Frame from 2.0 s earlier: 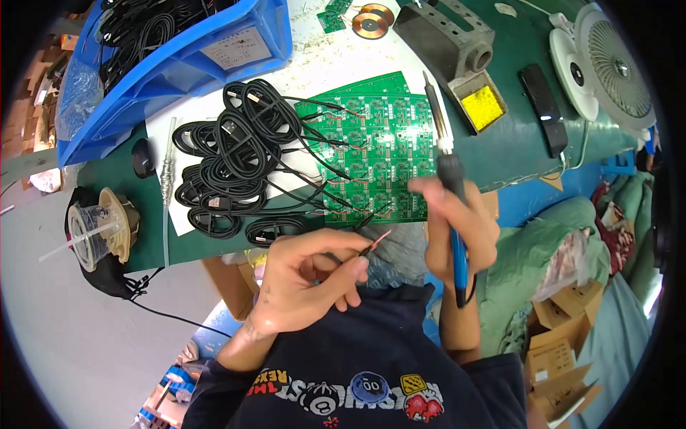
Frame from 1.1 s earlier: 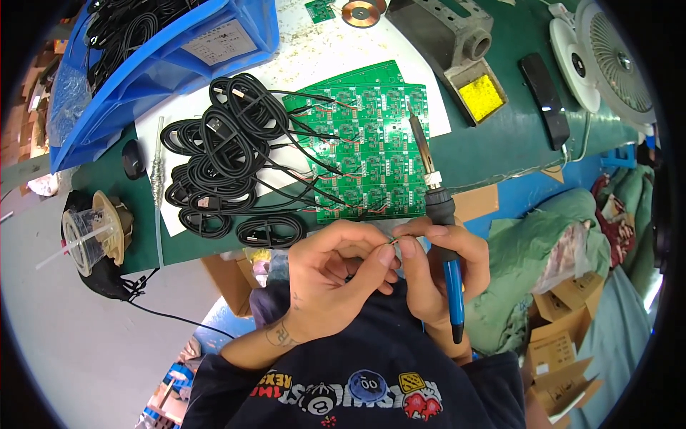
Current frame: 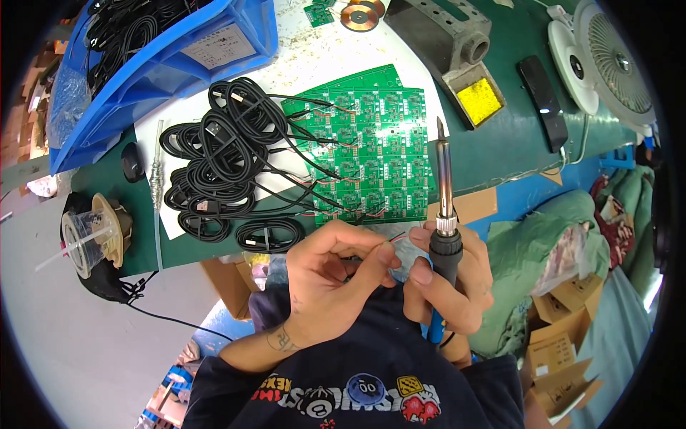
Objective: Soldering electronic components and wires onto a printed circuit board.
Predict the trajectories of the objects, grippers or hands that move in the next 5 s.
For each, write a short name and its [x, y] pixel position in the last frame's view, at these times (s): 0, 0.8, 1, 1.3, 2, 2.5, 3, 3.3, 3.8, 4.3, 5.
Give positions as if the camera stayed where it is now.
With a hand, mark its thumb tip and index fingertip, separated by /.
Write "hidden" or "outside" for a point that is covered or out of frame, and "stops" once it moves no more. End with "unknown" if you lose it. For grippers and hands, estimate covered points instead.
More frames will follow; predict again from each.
blue-handled soldering iron: [446, 245] [449, 246] [430, 248] [467, 227] [456, 232] [454, 234] [446, 226] [455, 224] [452, 223] [445, 211] [451, 223]
right hand: [392, 259]/[401, 265] [393, 266]/[403, 273] [399, 268]/[413, 271] [415, 256]/[432, 254] [407, 261]/[421, 259] [407, 261]/[422, 263] [404, 260]/[417, 258] [402, 261]/[424, 259] [401, 253]/[428, 251] [402, 251]/[434, 236] [399, 258]/[431, 247]

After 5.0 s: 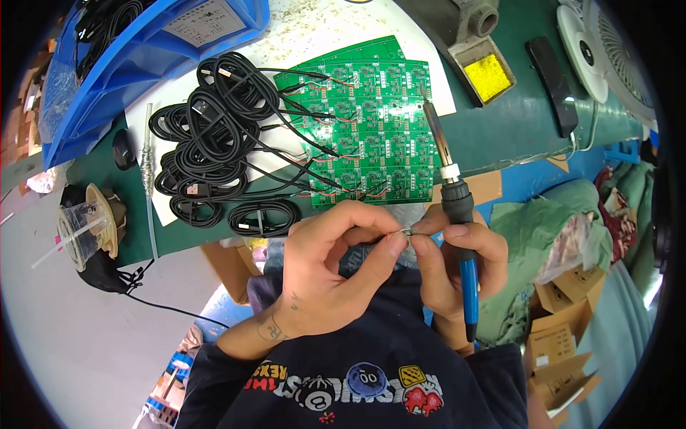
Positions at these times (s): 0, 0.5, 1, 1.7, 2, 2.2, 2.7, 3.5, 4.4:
blue-handled soldering iron: [458, 204] [449, 216] [434, 223] [425, 224] [448, 226] [448, 229] [445, 225] [432, 225] [436, 230]
coiled black USB cable: [356, 254] [347, 179] [350, 177] [356, 175] [359, 172] [356, 172] [352, 175] hidden hidden
left hand: [396, 241]/[392, 229] [362, 163]/[369, 156] [364, 158]/[365, 159] [363, 158]/[367, 156] [364, 156]/[368, 154] [365, 156]/[367, 152] [365, 156]/[369, 149] [359, 155]/[362, 149] unknown
right hand: [401, 241]/[436, 231] [432, 238]/[448, 216] [424, 245]/[438, 223] [415, 245]/[419, 228] [430, 248]/[444, 229] [434, 249]/[448, 229] [432, 247]/[446, 226] [423, 248]/[432, 226] [424, 250]/[428, 234]

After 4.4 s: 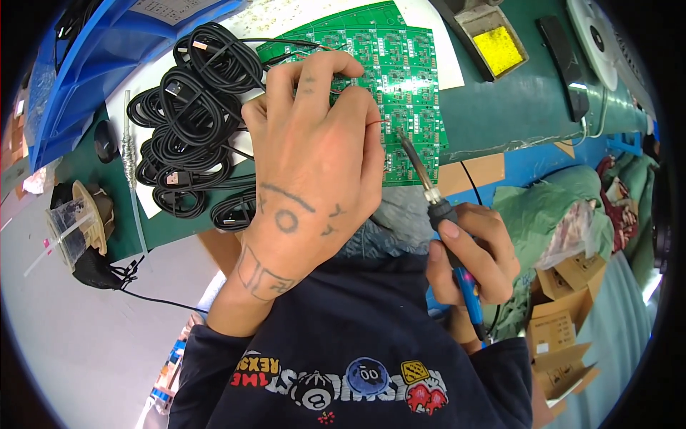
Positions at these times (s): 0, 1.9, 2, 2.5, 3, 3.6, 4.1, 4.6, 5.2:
blue-handled soldering iron: [443, 218] [442, 215] [441, 215] [437, 214] [449, 213] [452, 210] [436, 57] outside [467, 63]
coiled black USB cable: hidden hidden hidden hidden hidden [339, 155] [343, 159] [353, 162] [366, 166]

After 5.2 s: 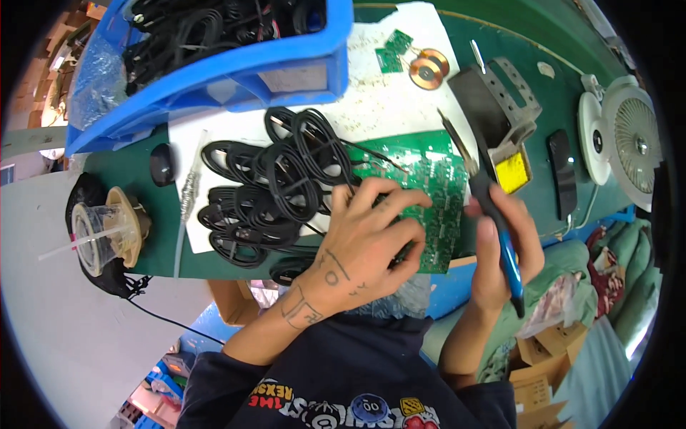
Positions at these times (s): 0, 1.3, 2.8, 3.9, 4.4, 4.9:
blue-handled soldering iron: [486, 196] [445, 297] [454, 205] [462, 206] [459, 209] [462, 204]
coiled black USB cable: [399, 255] [385, 250] [361, 281] [322, 314] [295, 260] [295, 260]
left hand: [410, 242]/[408, 243] [395, 240]/[400, 241] [375, 296]/[370, 280] [313, 325]/[333, 300] [265, 191]/[271, 135] [332, 279]/[348, 223]
right hand: [473, 223]/[483, 191] [435, 317]/[444, 302] [438, 214]/[445, 196] [445, 213]/[454, 192] [443, 215]/[453, 194] [449, 213]/[457, 190]

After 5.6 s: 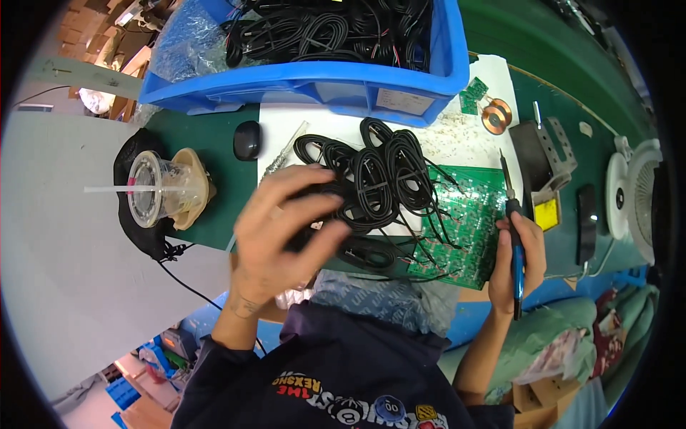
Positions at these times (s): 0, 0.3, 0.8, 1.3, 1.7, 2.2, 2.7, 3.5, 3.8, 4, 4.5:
blue-handled soldering iron: [514, 222] [513, 223] [520, 230] [525, 285] [497, 281] [507, 269] [509, 282] [536, 296] [539, 294] stops
plastic stick wound with solder wire: [275, 166] [271, 173] [264, 184] [410, 303] [422, 310] [426, 297] [409, 291] [385, 286] [381, 279] [369, 273] [370, 277]
left hand: [342, 228]/[340, 208] [275, 163]/[272, 149] [276, 210]/[273, 185] [424, 296]/[442, 276] [433, 316]/[440, 309] [437, 301]/[442, 292] [432, 299]/[428, 299] [407, 300]/[406, 293] [400, 287]/[398, 278] [390, 283]/[389, 268] [386, 274]/[385, 258]
right hand: [503, 236]/[512, 216] [503, 238]/[511, 219] [507, 243]/[515, 225] [463, 301]/[493, 295] [443, 312]/[470, 315] [445, 292]/[476, 305] [450, 296]/[473, 315] [487, 297]/[508, 322] [488, 295]/[504, 317] [487, 298]/[501, 319] [499, 293]/[514, 317]

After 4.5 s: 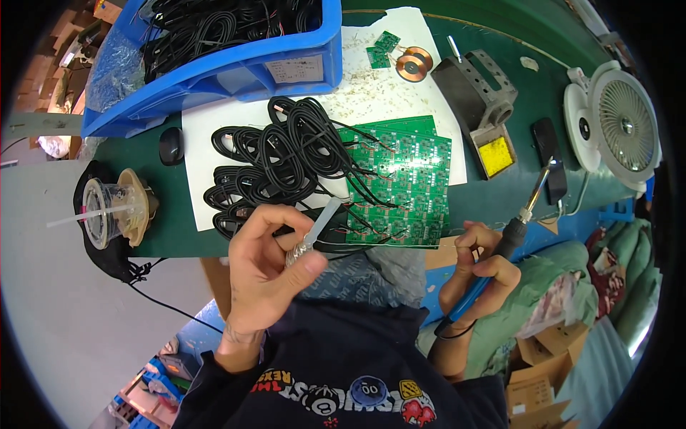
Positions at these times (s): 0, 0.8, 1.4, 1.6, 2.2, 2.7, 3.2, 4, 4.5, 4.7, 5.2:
blue-handled soldering iron: [511, 238] [496, 239] [496, 242] [499, 242] [503, 239] [501, 241] [516, 251] [532, 253] [537, 253] [539, 251] [553, 247]
plastic stick wound with solder wire: [300, 252] [286, 258] [277, 261] [275, 250] [287, 257] [282, 255] [275, 263] [270, 253] [265, 257] [269, 263] [243, 249]
left hand: [312, 245]/[307, 229] [288, 226]/[310, 229] [270, 219]/[282, 223] [274, 214]/[279, 216] [288, 218]/[290, 223] [277, 222]/[281, 225] [269, 228]/[280, 232] [259, 228]/[265, 218] [249, 228]/[261, 220] [265, 239]/[265, 224] [250, 233]/[230, 210]
right hand: [458, 246]/[480, 270] [441, 259]/[464, 269] [439, 254]/[462, 273] [445, 252]/[466, 273] [447, 259]/[477, 271] [446, 252]/[471, 274] [461, 256]/[488, 282] [480, 253]/[501, 280] [487, 252]/[507, 278] [491, 250]/[510, 277] [503, 240]/[523, 269]

